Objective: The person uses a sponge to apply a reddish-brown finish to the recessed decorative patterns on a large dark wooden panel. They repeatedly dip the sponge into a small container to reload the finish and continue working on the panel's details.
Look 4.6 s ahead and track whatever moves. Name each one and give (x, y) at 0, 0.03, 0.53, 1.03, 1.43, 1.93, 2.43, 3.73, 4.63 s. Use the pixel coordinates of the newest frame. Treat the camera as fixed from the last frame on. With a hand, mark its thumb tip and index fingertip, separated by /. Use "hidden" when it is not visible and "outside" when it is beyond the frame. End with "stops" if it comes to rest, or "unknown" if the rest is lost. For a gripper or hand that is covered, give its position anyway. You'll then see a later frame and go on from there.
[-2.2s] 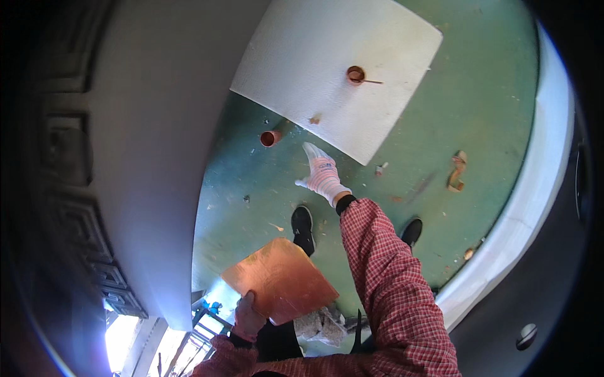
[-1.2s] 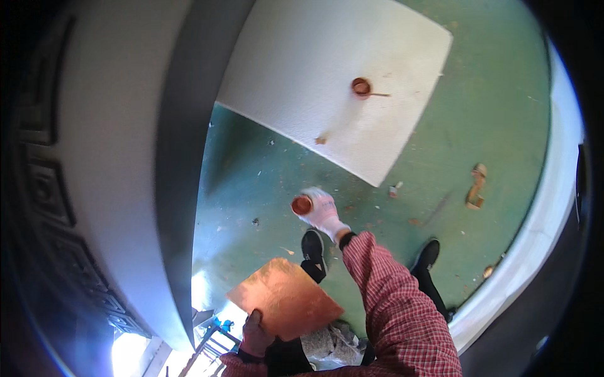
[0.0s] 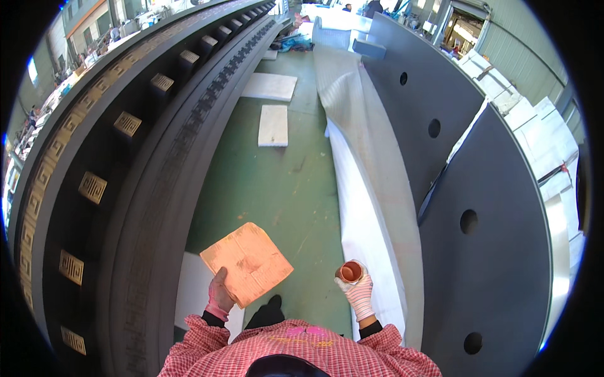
small cup of reddish-brown finish: (350, 272) (352, 263) (357, 148) (340, 80) (349, 71) (327, 42) (335, 40) (322, 21) (312, 14)
orange-stained cardboard sheet: (246, 264) (248, 255) (281, 142) (280, 92) (299, 64) (289, 52) (298, 38) (297, 23) (288, 17)
left hand: (223, 266)/(236, 259) (225, 257)/(237, 250) (260, 141)/(268, 141) (268, 89)/(270, 93) (288, 61)/(290, 64) (282, 49)/(283, 52) (291, 35)/(292, 38) (293, 21)/(293, 23) (285, 15)/(284, 17)
right hand: (337, 278)/(353, 262) (339, 270)/(355, 255) (343, 162)/(354, 151) (332, 91)/(340, 86) (343, 82)/(351, 79) (322, 50)/(327, 47) (330, 46)/(336, 46) (320, 25)/(323, 25) (311, 18)/(313, 17)

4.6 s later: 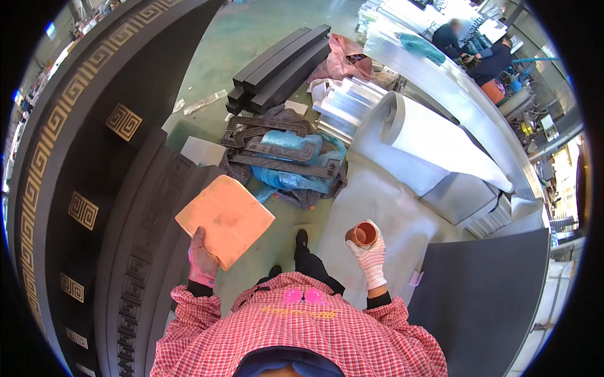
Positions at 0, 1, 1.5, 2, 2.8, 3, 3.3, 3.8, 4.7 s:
small cup of reddish-brown finish: (363, 235) (343, 81) (337, 59) (330, 26) outside outside outside outside outside
orange-stained cardboard sheet: (225, 221) (227, 116) (233, 98) (248, 51) (244, 16) (240, 18) (230, 16) (217, 14) (200, 12)
left hand: (199, 228)/(206, 219) (208, 116)/(215, 118) (214, 96)/(220, 99) (235, 47)/(236, 53) (237, 12)/(236, 17) (231, 15)/(231, 19) (221, 15)/(222, 18) (208, 14)/(210, 17) (194, 12)/(194, 16)
right hand: (346, 241)/(365, 220) (333, 102)/(347, 90) (330, 78)/(343, 68) (325, 38)/(334, 32) (321, 11)/(326, 6) (315, 8)/(320, 3) (301, 6)/(310, 2) outside outside

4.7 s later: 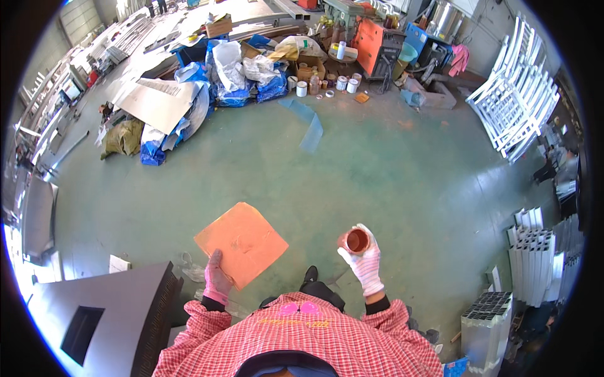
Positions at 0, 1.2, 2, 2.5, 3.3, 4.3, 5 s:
small cup of reddish-brown finish: (356, 241) (382, 83) (349, 77) (341, 94) stops
orange-stained cardboard sheet: (242, 244) (316, 104) (326, 85) (331, 91) (336, 94) (334, 86) (334, 86)
left hand: (217, 252)/(224, 243) (312, 82)/(313, 87) (320, 75)/(319, 81) (325, 87)/(324, 92) (331, 86)/(331, 89) (337, 84)/(336, 84) (343, 88)/(341, 88)
right hand: (340, 252)/(360, 229) (376, 101)/(384, 93) (347, 90)/(352, 85) (339, 105)/(343, 100) (352, 91)/(348, 94) (346, 90)/(345, 93) (345, 84)/(344, 86)

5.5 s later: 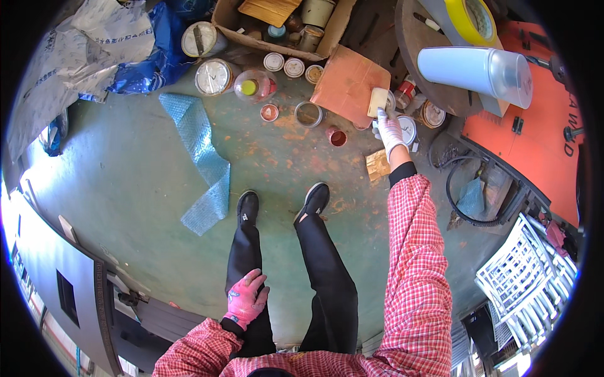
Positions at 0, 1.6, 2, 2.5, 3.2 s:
right hand: (377, 108)/(378, 109) (41, 209)/(50, 199) (26, 131)/(33, 124) unknown

